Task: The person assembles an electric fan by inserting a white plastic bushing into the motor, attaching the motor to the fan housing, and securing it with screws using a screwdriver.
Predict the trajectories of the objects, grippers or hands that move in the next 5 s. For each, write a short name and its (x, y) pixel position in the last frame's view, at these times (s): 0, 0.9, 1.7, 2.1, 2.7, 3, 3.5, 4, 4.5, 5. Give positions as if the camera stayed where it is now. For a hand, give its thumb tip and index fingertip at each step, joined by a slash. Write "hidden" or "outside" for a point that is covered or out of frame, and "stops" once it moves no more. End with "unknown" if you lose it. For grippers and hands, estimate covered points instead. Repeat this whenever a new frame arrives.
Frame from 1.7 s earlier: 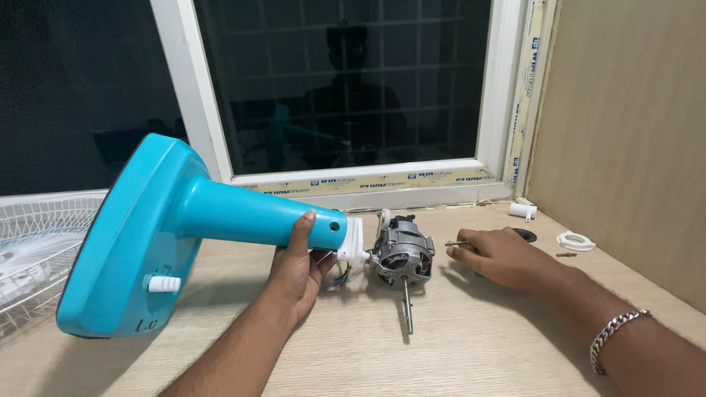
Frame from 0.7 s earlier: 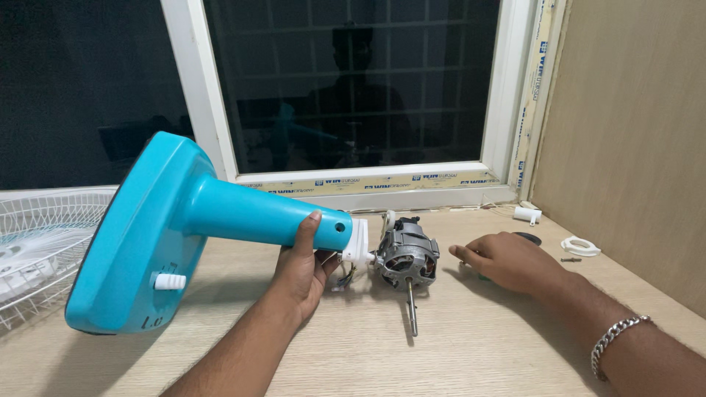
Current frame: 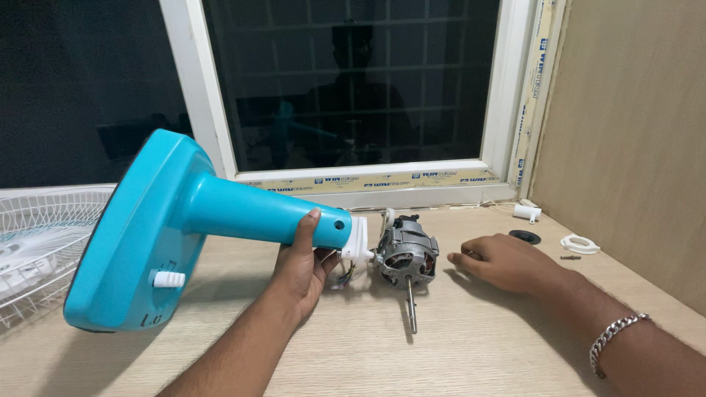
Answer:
long metal bolt: (471, 255) (469, 255) (472, 254) (471, 256) (450, 230) (397, 201) (347, 225) stops
right hand: (451, 258)/(466, 265) (449, 257)/(470, 267) (453, 258)/(472, 263) (454, 262)/(473, 262) (459, 229)/(451, 225) (408, 210)/(400, 200) (344, 239)/(344, 230) (343, 229)/(342, 219) (349, 231)/(353, 218) (350, 238)/(355, 226)

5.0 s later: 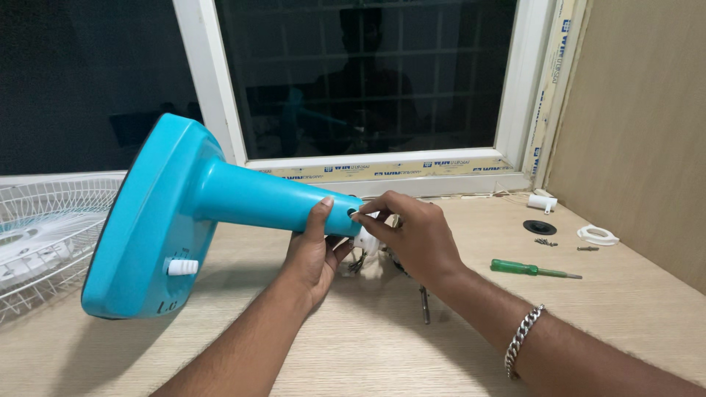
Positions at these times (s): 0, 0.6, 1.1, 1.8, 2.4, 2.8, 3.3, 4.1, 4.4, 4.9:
long metal bolt: (355, 214) (372, 187) (359, 204) (370, 198) hidden hidden hidden hidden hidden hidden
right hand: (361, 224)/(366, 213) (378, 185)/(384, 176) (366, 193)/(361, 192) (367, 191)/(360, 190) (360, 205)/(344, 199) (352, 199)/(349, 202) (351, 209)/(349, 207) (366, 217)/(357, 211) (367, 216)/(362, 215) (348, 188)/(357, 204)

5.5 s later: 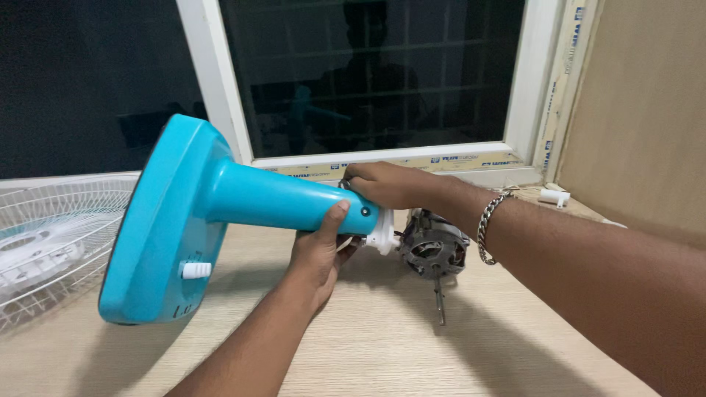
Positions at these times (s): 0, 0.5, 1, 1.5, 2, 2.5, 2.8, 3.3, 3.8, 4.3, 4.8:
small metal nut: hidden hidden (463, 247) (485, 239) (508, 231) (508, 231) (503, 233) (461, 206) (356, 211) stops
left hand: (349, 206)/(330, 203) (343, 209)/(330, 200) (340, 206)/(336, 201) (340, 205)/(345, 201) (339, 204)/(334, 199) (338, 203)/(343, 200) (340, 206)/(341, 199) (340, 206)/(344, 200) (338, 206)/(340, 199) (340, 204)/(337, 201) (341, 203)/(330, 199)
right hand: (355, 183)/(347, 184) (408, 150)/(412, 151) (464, 255)/(465, 242) (472, 229)/(473, 224) (507, 186)/(506, 186) (520, 219)/(522, 215) (505, 233)/(506, 231) (462, 206)/(466, 208) (361, 213)/(359, 201) (365, 220)/(361, 211) (368, 223)/(361, 212)

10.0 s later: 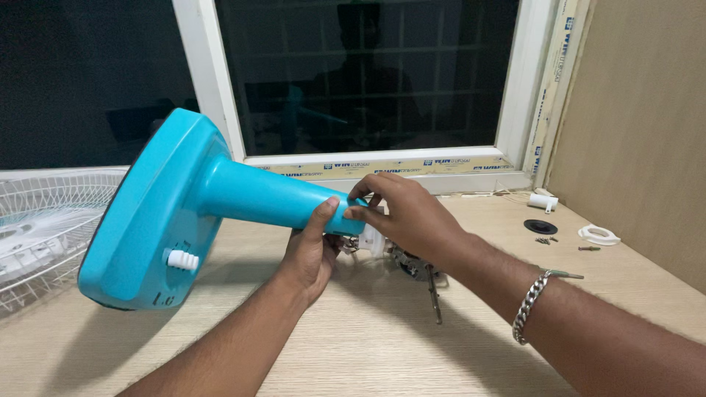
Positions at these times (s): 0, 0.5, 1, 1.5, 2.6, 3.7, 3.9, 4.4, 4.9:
turquoise fan stand housing: (202, 198) (200, 200) (197, 202) (196, 206) (193, 222) (228, 202) (228, 203) (222, 202) (222, 201)
metal fan motor with wires: (417, 258) (417, 258) (424, 240) (421, 243) (431, 238) (432, 260) (430, 268) (431, 260) (431, 251)
green-handled screwdriver: (563, 273) (563, 273) (563, 273) (563, 273) (563, 273) (563, 273) (563, 273) (532, 269) (516, 267)
left hand: (334, 204)/(331, 204) (330, 203)/(333, 200) (322, 202)/(325, 200) (343, 216)/(337, 197) (320, 203)/(326, 205) (323, 214)/(330, 221) (321, 213)/(332, 225) (324, 218)/(332, 226) (324, 219)/(333, 225)
right hand: (348, 217)/(353, 203) (352, 209)/(355, 200) (460, 317)/(415, 274) (434, 285)/(423, 272) (441, 178)/(429, 199) (374, 210)/(383, 196) (377, 266)/(362, 240) (391, 214)/(392, 214) (519, 271)/(515, 260)

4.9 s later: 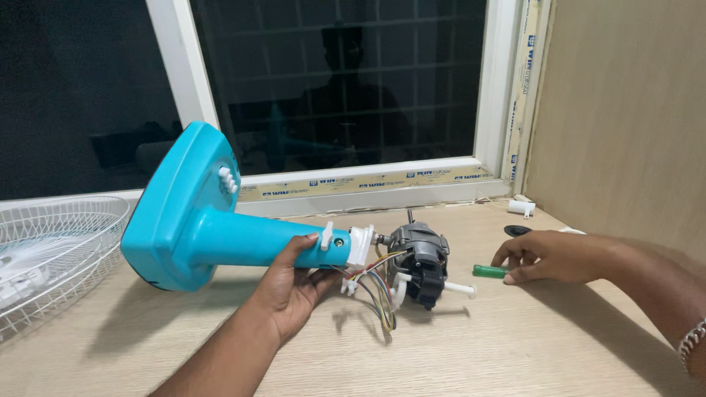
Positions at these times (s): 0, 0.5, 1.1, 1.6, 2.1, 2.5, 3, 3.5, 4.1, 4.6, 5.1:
metal fan motor with wires: (418, 262) (421, 267) (418, 268) (414, 280) stops
green-handled screwdriver: (504, 273) (418, 183) (374, 188) (353, 213) (345, 216) stops
right hand: (507, 277)/(504, 266) (425, 183)/(410, 183) (375, 192)/(377, 184) (351, 216)/(360, 201) (349, 224)/(346, 186) (349, 223)/(337, 197) (352, 221)/(336, 188) (353, 219)/(333, 187) (352, 216)/(336, 190) (355, 213)/(338, 182) (352, 219)/(334, 184)

